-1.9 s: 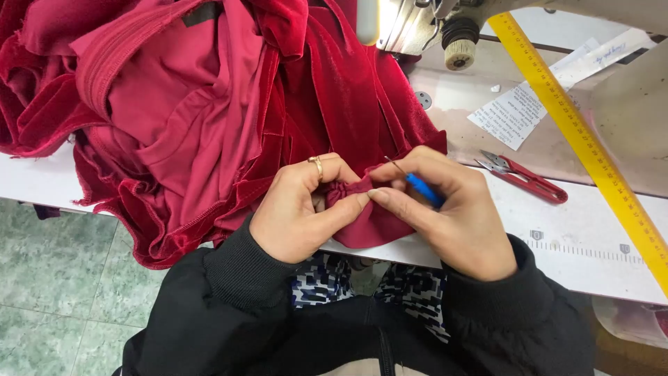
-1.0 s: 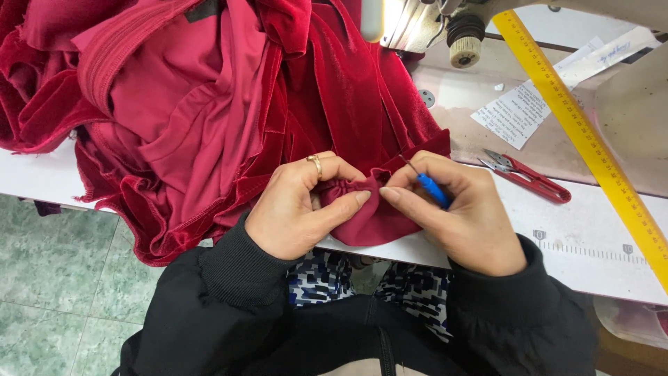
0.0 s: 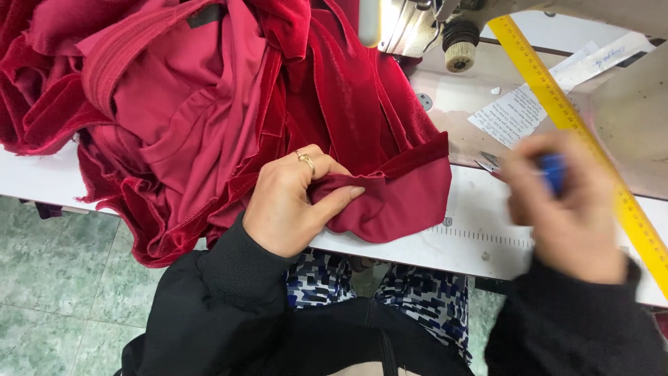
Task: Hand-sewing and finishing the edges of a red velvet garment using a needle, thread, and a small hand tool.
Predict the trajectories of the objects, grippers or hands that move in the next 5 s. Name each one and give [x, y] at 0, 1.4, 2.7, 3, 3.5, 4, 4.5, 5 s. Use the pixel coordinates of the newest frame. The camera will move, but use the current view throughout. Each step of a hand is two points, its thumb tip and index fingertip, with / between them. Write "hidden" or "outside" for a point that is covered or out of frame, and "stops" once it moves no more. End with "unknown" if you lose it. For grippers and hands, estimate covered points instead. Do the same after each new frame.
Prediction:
blue-handled seam ripper: [552, 172] [429, 196] [447, 191] [366, 220] [411, 207] [359, 236] [501, 187] [608, 174]
left hand: [360, 189]/[352, 184] [320, 162]/[306, 184] [326, 171]/[303, 195] [317, 171]/[306, 195] [323, 173]/[305, 194] [321, 173]/[307, 197] [323, 177]/[302, 200] [287, 204]/[281, 214]
right hand: [503, 162]/[513, 168] [378, 195]/[376, 176] [399, 184]/[403, 186] [339, 205]/[339, 182] [375, 190]/[368, 179] [337, 208]/[332, 192] [459, 158]/[458, 158] [566, 149]/[560, 160]

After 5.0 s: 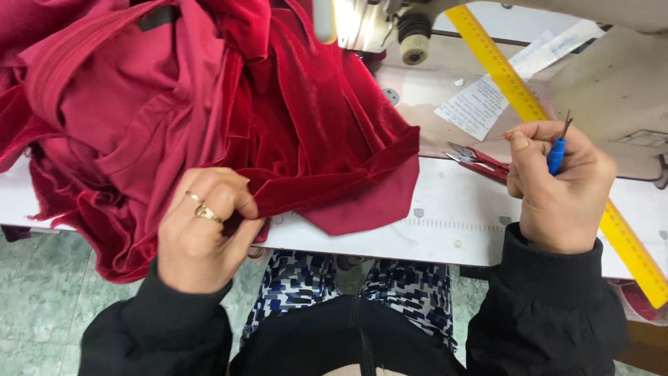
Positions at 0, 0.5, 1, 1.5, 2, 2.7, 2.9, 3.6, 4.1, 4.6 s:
blue-handled seam ripper: [557, 153] [562, 152] [589, 170] [568, 169] [465, 165] [373, 188] [430, 126] [377, 172] [376, 176] [378, 180]
left hand: [252, 205]/[245, 214] [358, 216]/[348, 196] [374, 190]/[378, 182] [351, 175]/[357, 159] [330, 155]/[328, 160] [307, 128]/[335, 159] [320, 167]/[339, 158] [325, 144]/[334, 162] [328, 151]/[335, 160] [334, 158]/[341, 166]
right hand: [519, 132]/[514, 142] [525, 136]/[519, 144] [544, 155]/[541, 161] [532, 158]/[528, 166] [430, 162]/[427, 164] [373, 178]/[350, 152] [436, 121]/[443, 76] [366, 165]/[358, 165] [362, 168]/[354, 170] [354, 170]/[354, 143]

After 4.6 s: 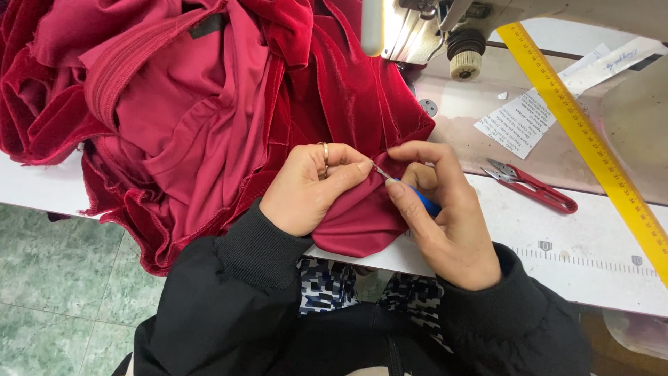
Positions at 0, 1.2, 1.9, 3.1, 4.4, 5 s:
red velvet garment: [257, 134] [256, 133] [256, 133] [256, 134] [249, 138] [209, 127]
blue-handled seam ripper: [415, 195] [414, 205] [412, 205] [438, 190] [380, 143] [356, 204]
left hand: [369, 169]/[376, 177] [373, 184]/[373, 179] [375, 185]/[374, 181] [376, 187]/[375, 191] [291, 213]/[288, 209] [18, 104]/[41, 105]
right hand: [391, 184]/[393, 156] [389, 192]/[373, 165] [384, 193]/[373, 168] [392, 192]/[396, 176] [373, 147]/[353, 99] [270, 227]/[275, 237]

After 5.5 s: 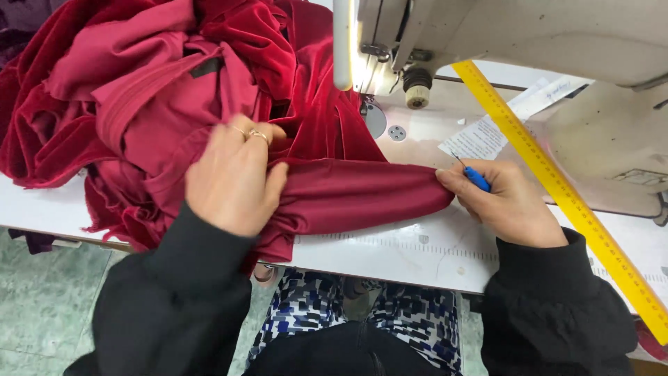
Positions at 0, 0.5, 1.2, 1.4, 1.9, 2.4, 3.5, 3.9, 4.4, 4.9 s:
blue-handled seam ripper: [475, 176] [479, 167] [419, 191] [417, 192] [414, 193] [397, 175] [448, 194] [396, 206] stops
left hand: [281, 164]/[278, 139] [395, 168]/[389, 178] [367, 155]/[376, 167] [367, 155]/[375, 168] [371, 159]/[374, 172] [378, 165]/[382, 172] [362, 182]/[365, 183] [349, 170]/[359, 189] [349, 171]/[358, 190] [349, 171]/[355, 192]
right hand: [440, 174]/[457, 205] [445, 159]/[444, 175] [399, 177]/[388, 169] [396, 179]/[387, 169] [395, 180]/[388, 172] [401, 171]/[381, 155] [448, 167]/[419, 155] [372, 192]/[360, 170] stops

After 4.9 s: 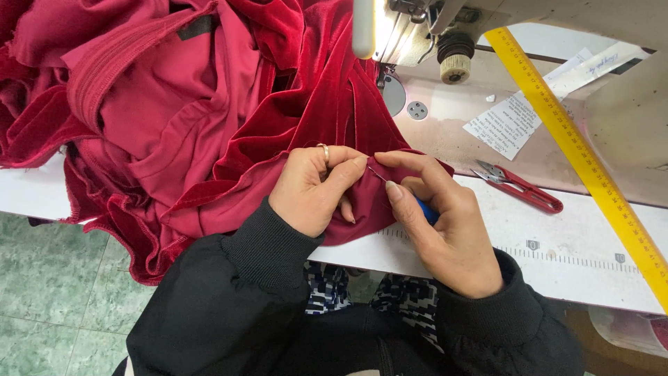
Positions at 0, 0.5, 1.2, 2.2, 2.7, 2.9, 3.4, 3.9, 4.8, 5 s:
blue-handled seam ripper: [417, 204] [416, 204] [498, 185] [430, 191] [573, 156] [446, 190] [464, 183] [447, 183] [425, 205] [424, 204]
left hand: [366, 159]/[371, 182] [367, 160]/[366, 190] [382, 180]/[380, 191] [371, 189]/[373, 185] [336, 170]/[340, 171] [326, 165]/[332, 162] [368, 164]/[395, 123] [394, 145]/[384, 147] [366, 145]/[373, 169] [370, 151]/[377, 163]
right hand: [389, 188]/[375, 160] [388, 188]/[376, 163] [504, 138]/[482, 136] [404, 183]/[405, 190] [532, 144]/[543, 151] [412, 190]/[428, 164] [434, 177]/[431, 175] [404, 184]/[419, 167] [397, 187]/[381, 161] [397, 187]/[383, 162]

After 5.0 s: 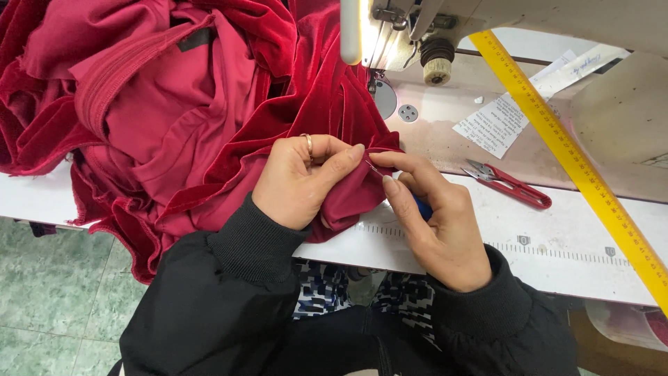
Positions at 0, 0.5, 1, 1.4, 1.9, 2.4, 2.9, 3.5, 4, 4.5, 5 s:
blue-handled seam ripper: [412, 201] [411, 201] [413, 171] [413, 186] [414, 207] [416, 206] [414, 206] [413, 206] [414, 192] [429, 188] [433, 183]
left hand: [360, 152]/[368, 163] [362, 158]/[366, 168] [386, 184]/[378, 186] [376, 185]/[377, 182] [372, 185]/[378, 178] [372, 184]/[377, 179] [362, 166]/[365, 193] [362, 168]/[366, 190] [380, 190]/[373, 195] stops
right hand: [387, 184]/[373, 162] [386, 185]/[371, 166] [419, 163]/[394, 147] [443, 165]/[424, 153] [388, 191]/[372, 166] [388, 190]/[372, 169] [386, 189]/[371, 172] [387, 191]/[369, 171] [410, 177]/[386, 167] [388, 193]/[389, 172] [405, 180]/[408, 189]

